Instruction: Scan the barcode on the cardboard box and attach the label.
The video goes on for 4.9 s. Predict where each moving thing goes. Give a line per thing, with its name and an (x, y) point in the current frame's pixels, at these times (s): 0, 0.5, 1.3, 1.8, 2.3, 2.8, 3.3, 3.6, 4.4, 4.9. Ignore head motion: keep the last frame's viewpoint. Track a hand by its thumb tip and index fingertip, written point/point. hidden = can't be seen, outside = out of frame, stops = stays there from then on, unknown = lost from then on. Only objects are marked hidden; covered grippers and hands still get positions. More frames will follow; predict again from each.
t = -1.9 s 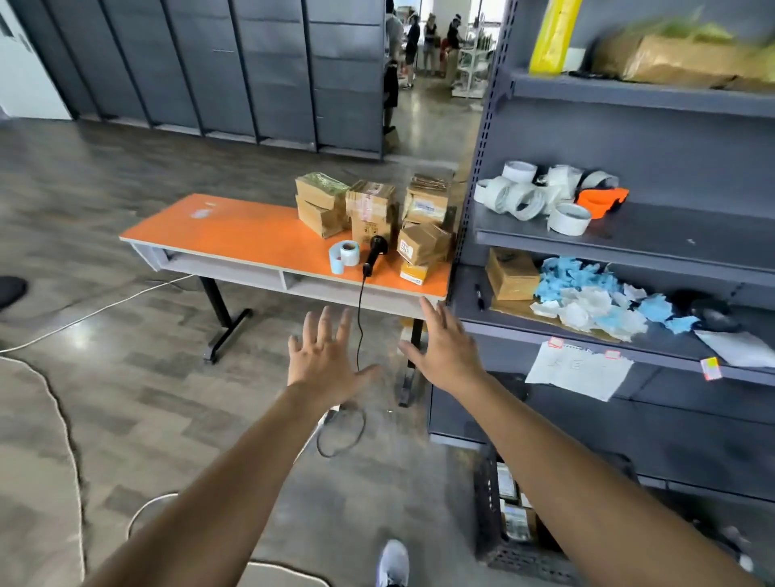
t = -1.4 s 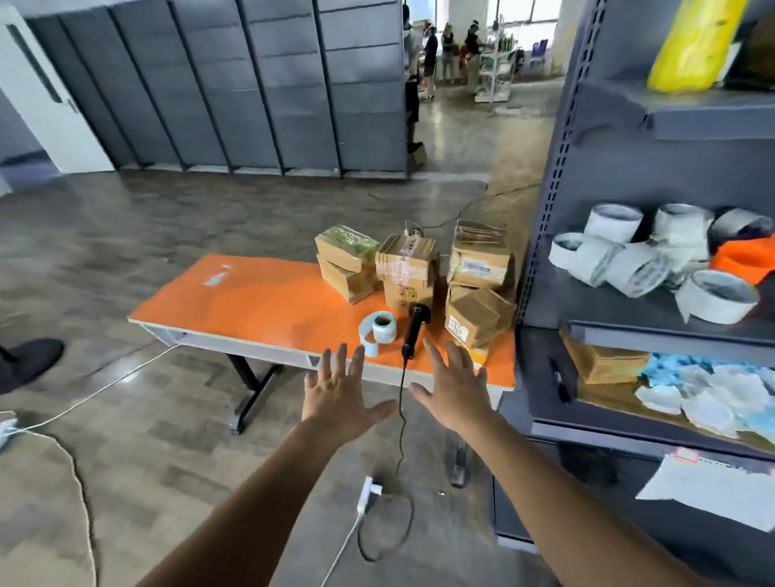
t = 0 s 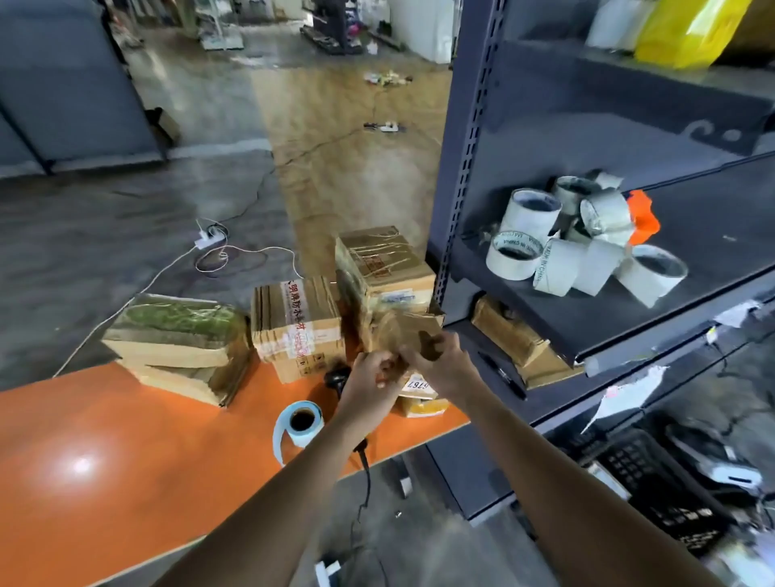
small brown cardboard box with shipping label: (409, 351) (374, 386) (196, 444) (203, 476) (242, 448) (244, 456) stops
black barcode scanner: (340, 385) (340, 385) (340, 385) (340, 385) (340, 385) (342, 395) (311, 408) (235, 426) (279, 426) (329, 409)
left hand: (407, 378)/(405, 362) (343, 390)/(331, 348) (164, 433)/(164, 418) (193, 490)/(184, 478) (229, 460)/(217, 470) (261, 478)/(233, 445) (237, 495)/(233, 446) (234, 517)/(236, 465) (254, 497)/(259, 450) (281, 472)/(272, 429)
right hand: (399, 346)/(431, 341) (399, 363)/(388, 382) (204, 441)/(236, 405) (188, 468)/(232, 419) (292, 408)/(296, 384) (341, 416)/(350, 402) (304, 410)/(309, 413) (233, 420)/(245, 433) (294, 413)/(299, 433) (338, 421)/(343, 419)

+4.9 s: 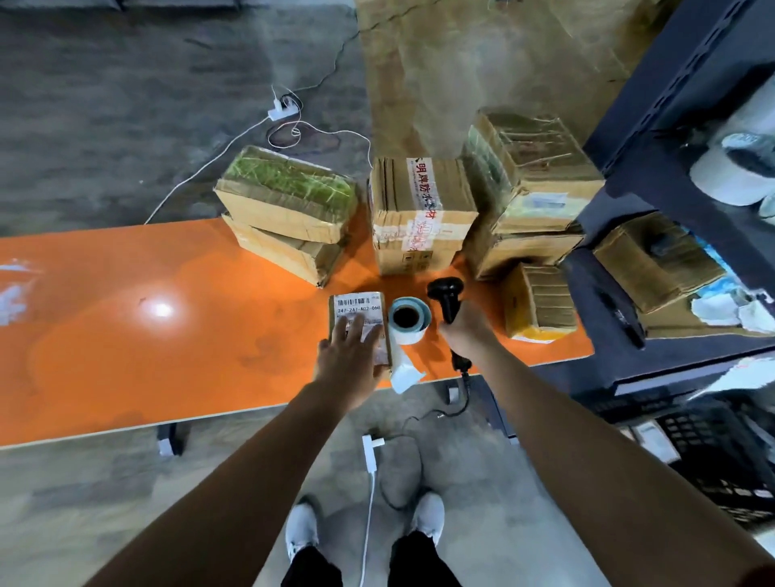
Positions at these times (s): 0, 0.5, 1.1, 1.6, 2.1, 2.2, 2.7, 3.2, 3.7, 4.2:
black barcode scanner: (452, 312) (450, 356) stops
roll of labels with blue backing: (408, 320) (400, 319) (403, 324) (397, 327) (381, 285) (376, 284) (365, 276) (373, 286) (380, 287) (384, 286)
left hand: (384, 363)/(377, 319) (372, 359)/(365, 316) (361, 360)/(356, 319) (359, 362)/(357, 321) (364, 287)/(359, 298) (368, 286)/(359, 292) (354, 294)/(347, 284) (358, 311)/(350, 296) (366, 306)/(360, 294) (364, 304)/(360, 283)
right hand: (445, 326)/(452, 325) (411, 309)/(416, 302) (413, 334)/(393, 313) (395, 330)/(396, 326) (386, 304)/(401, 279) (379, 304)/(394, 274) (375, 291)/(382, 253) (395, 276)/(390, 258) (402, 277)/(404, 261) (407, 280)/(408, 266)

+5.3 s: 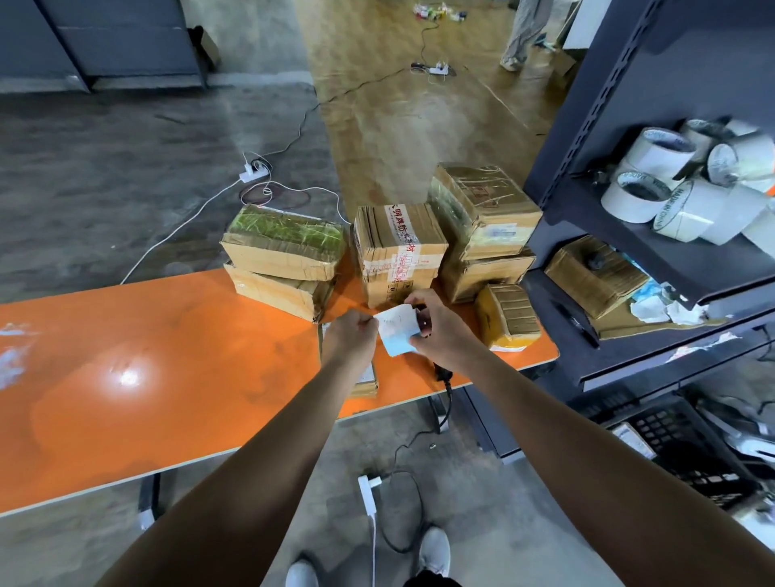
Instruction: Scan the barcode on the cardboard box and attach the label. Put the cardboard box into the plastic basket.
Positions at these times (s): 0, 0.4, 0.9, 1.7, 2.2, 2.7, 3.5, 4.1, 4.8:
small brown cardboard box with shipping label: (362, 375) (362, 375) (362, 375) (362, 375) (362, 375) (345, 358) (470, 388) outside hidden
white adhesive label: (395, 321) (381, 331) (350, 345) (333, 373) (331, 375) (334, 377) (449, 406) outside hidden
left hand: (369, 316)/(375, 322) (357, 332)/(365, 344) (324, 360)/(329, 359) (307, 385)/(301, 379) (308, 387)/(301, 385) (320, 383)/(321, 358) (438, 459)/(441, 375) outside unknown
right hand: (409, 340)/(406, 302) (417, 345)/(409, 322) (383, 335)/(383, 340) (351, 354)/(352, 359) (349, 361)/(351, 360) (353, 354)/(368, 352) (487, 394)/(510, 385) outside unknown

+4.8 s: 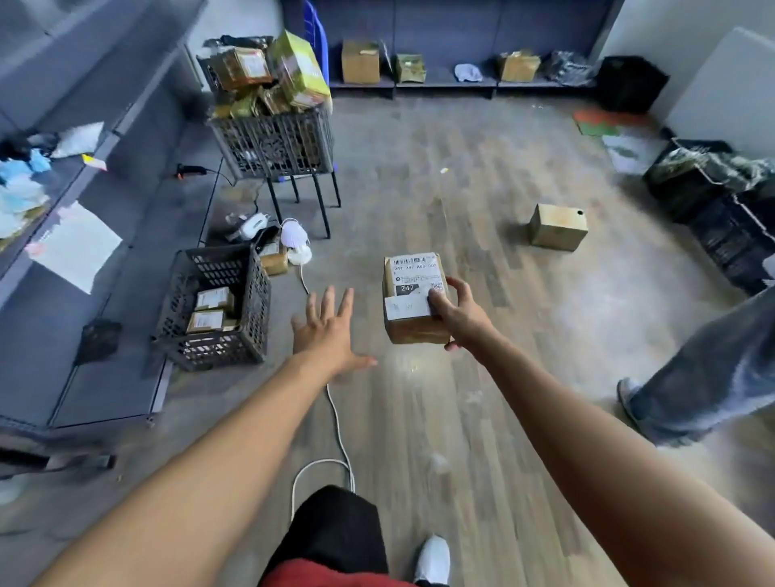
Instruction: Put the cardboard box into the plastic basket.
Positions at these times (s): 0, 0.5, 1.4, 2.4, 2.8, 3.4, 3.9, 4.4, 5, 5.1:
small brown cardboard box with shipping label: (415, 297) (361, 203) (210, 186) (234, 300) (241, 309) (234, 295) (234, 295) (234, 295) hidden hidden
white adhesive label: (407, 306) (356, 210) (209, 186) (240, 300) (250, 309) (240, 293) (240, 293) (240, 293) hidden hidden
left hand: (377, 361)/(345, 284) (338, 253)/(294, 211) (220, 210)/(171, 210) (232, 302)/(198, 309) (243, 311)/(210, 314) (231, 285)/(194, 290) (200, 186)/(146, 192) (177, 178)/(112, 193) (92, 285)/outside (58, 310)/outside
right hand: (429, 293)/(441, 280) (368, 191)/(375, 187) (202, 173)/(210, 180) (231, 294)/(232, 294) (240, 301)/(229, 302) (220, 277)/(210, 278) (184, 181)/(160, 176) (153, 166)/(117, 156) (55, 267)/outside (16, 299)/outside

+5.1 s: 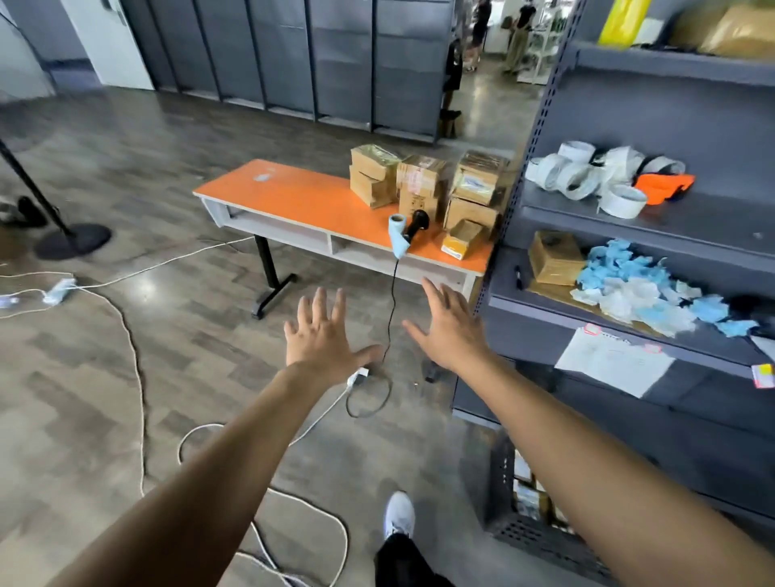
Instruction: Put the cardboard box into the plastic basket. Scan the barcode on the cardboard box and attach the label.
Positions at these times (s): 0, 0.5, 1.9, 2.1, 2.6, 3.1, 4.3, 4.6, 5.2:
small cardboard box with yellow tape: (463, 238) (463, 238) (463, 234) (457, 225) (415, 201) (388, 196) (371, 217) stops
left hand: (383, 342)/(339, 282) (382, 243)/(355, 207) (422, 224)/(421, 200) (424, 217)/(424, 196) (391, 182)/(399, 169) (363, 176)/(371, 169) (355, 207)/(354, 194) (359, 213)/(356, 199) (364, 217)/(361, 194)
right hand: (404, 319)/(429, 274) (400, 228)/(419, 211) (447, 230)/(466, 228) (458, 211)/(460, 217) (431, 186)/(419, 190) (404, 175)/(397, 187) (375, 197)/(390, 203) (380, 197)/(393, 204) (412, 228)/(415, 232)

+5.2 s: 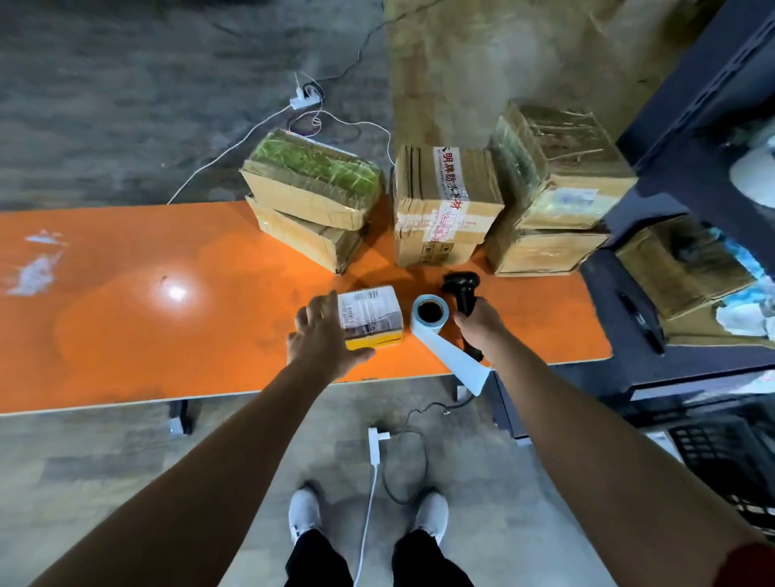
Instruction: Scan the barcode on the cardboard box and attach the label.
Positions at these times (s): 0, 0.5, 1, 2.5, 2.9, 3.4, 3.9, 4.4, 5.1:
black barcode scanner: (465, 306) (443, 292) (419, 316) (476, 301) (470, 285) stops
roll of labels with blue backing: (430, 315) (430, 315) (430, 315) (430, 315) (430, 317) (427, 306) (410, 288) (392, 304) (385, 313)
left hand: (372, 351)/(330, 289) (362, 380)/(328, 312) (365, 378)/(333, 318) (375, 336)/(353, 272) (388, 330)/(381, 295) (377, 332)/(372, 300) (402, 287)/(399, 291) (380, 316)/(377, 308) (376, 334)/(369, 326)
right hand: (458, 314)/(463, 315) (426, 293)/(434, 305) (405, 321)/(415, 327) (467, 309)/(475, 306) (431, 314)/(438, 300) (428, 313)/(429, 307) (422, 300)/(436, 280) (402, 310)/(411, 277) (403, 307)/(400, 292)

